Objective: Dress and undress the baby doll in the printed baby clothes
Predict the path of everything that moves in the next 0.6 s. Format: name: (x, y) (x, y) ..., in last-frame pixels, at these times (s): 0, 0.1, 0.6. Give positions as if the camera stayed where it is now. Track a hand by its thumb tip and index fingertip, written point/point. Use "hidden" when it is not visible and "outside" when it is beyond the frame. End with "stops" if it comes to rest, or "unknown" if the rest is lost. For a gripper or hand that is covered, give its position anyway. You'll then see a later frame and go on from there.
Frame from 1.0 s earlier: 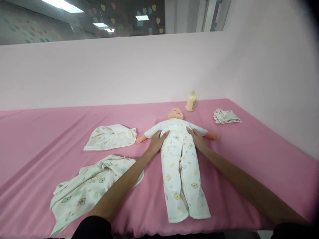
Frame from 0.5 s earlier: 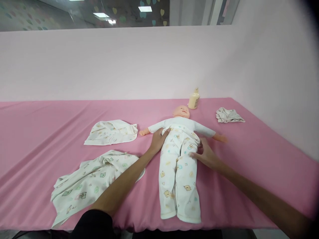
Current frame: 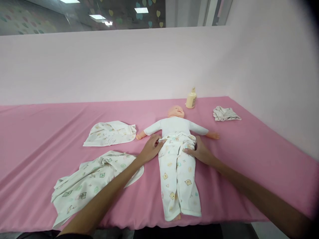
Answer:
left hand: (165, 140)/(163, 141) (164, 143)/(162, 144) (168, 169)/(161, 144)

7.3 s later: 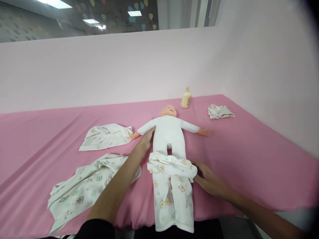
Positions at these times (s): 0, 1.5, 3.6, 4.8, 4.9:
yellow bear-print baby pants: (172, 186) (175, 192) (179, 235) (103, 114) (104, 98)
left hand: (161, 126)/(166, 132) (171, 212)/(149, 176) (142, 236)/(153, 204) (101, 98)/(94, 104) (104, 90)/(96, 96)
right hand: (191, 172)/(185, 164) (186, 214)/(190, 168) (205, 220)/(200, 207) (163, 164)/(159, 160) (165, 163)/(162, 160)

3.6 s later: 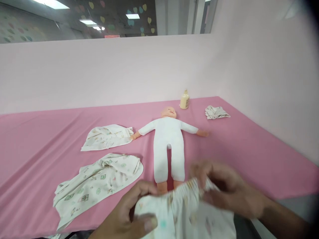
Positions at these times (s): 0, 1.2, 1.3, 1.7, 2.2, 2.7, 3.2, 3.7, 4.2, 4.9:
yellow bear-print baby pants: (184, 214) (109, 114) (109, 100) (115, 111) (121, 123) stops
green-print baby pants: (216, 113) (216, 113) (216, 113) (216, 113) (214, 112) (218, 108) (215, 109) (211, 111) (198, 115) (191, 144)
left hand: (151, 220)/(158, 195) (108, 100)/(101, 105) (110, 92)/(100, 98) unknown
right hand: (205, 199)/(201, 191) (165, 160)/(161, 157) (167, 159)/(164, 157) (192, 142)/(190, 141) (211, 116)/(213, 115) (230, 96)/(230, 98) unknown

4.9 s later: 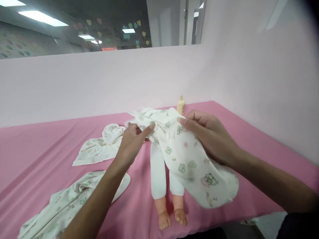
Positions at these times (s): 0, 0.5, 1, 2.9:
green-print baby pants: (187, 156) (145, 158) (125, 166) (148, 140)
left hand: (151, 126)/(147, 129) (147, 132)/(150, 128) (121, 134)/(121, 146) unknown
right hand: (182, 120)/(188, 133) (163, 125)/(160, 132) (162, 154)/(156, 144) (182, 114)/(189, 119)

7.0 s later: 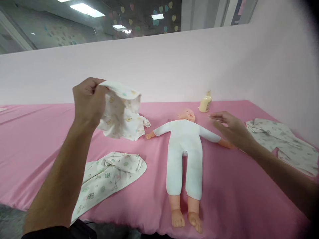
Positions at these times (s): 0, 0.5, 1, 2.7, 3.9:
yellow bear-print baby shirt: (120, 112) (170, 160) (194, 149) (162, 173) (158, 130)
left hand: (105, 90)/(109, 86) (174, 114)/(170, 121) (171, 114)/(165, 123) unknown
right hand: (211, 120)/(210, 116) (190, 124)/(189, 128) (222, 92)/(215, 110) (250, 128)/(244, 134) (183, 153)/(180, 145)

